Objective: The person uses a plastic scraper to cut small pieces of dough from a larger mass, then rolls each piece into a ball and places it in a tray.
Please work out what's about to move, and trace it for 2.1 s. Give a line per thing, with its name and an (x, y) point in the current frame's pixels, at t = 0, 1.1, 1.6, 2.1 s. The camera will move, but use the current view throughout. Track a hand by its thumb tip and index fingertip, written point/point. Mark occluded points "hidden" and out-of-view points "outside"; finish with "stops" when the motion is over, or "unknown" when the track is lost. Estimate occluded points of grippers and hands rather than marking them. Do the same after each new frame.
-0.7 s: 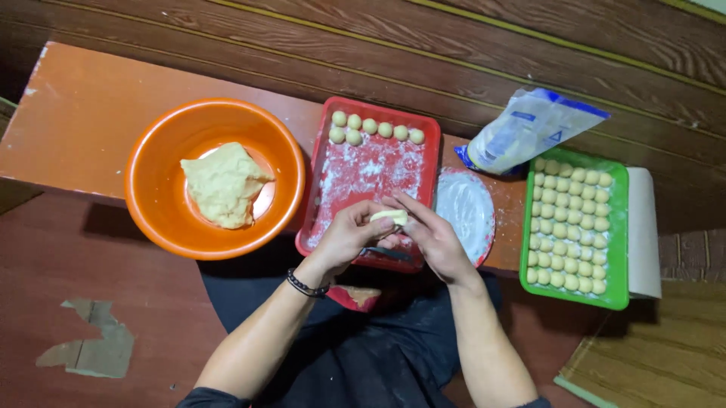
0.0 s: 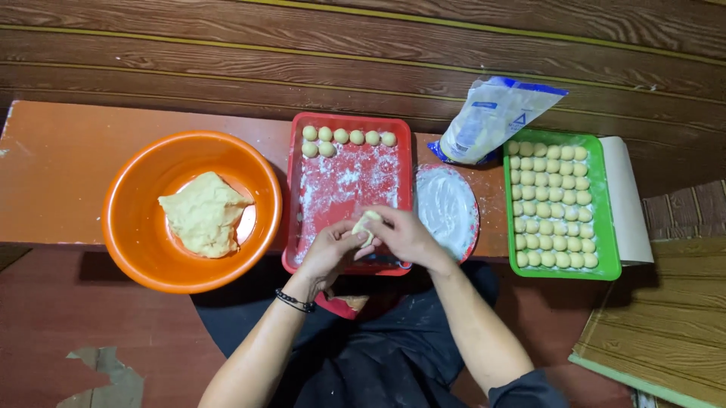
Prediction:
small piece of pale dough: (366, 224) (382, 215) (392, 230) (401, 231)
left hand: (373, 230)/(374, 223) (381, 226)/(375, 219) (371, 226)/(372, 207) (391, 235)/(388, 226)
right hand: (370, 218)/(359, 205) (378, 213)/(364, 202) (386, 230)/(383, 207) (398, 233)/(393, 221)

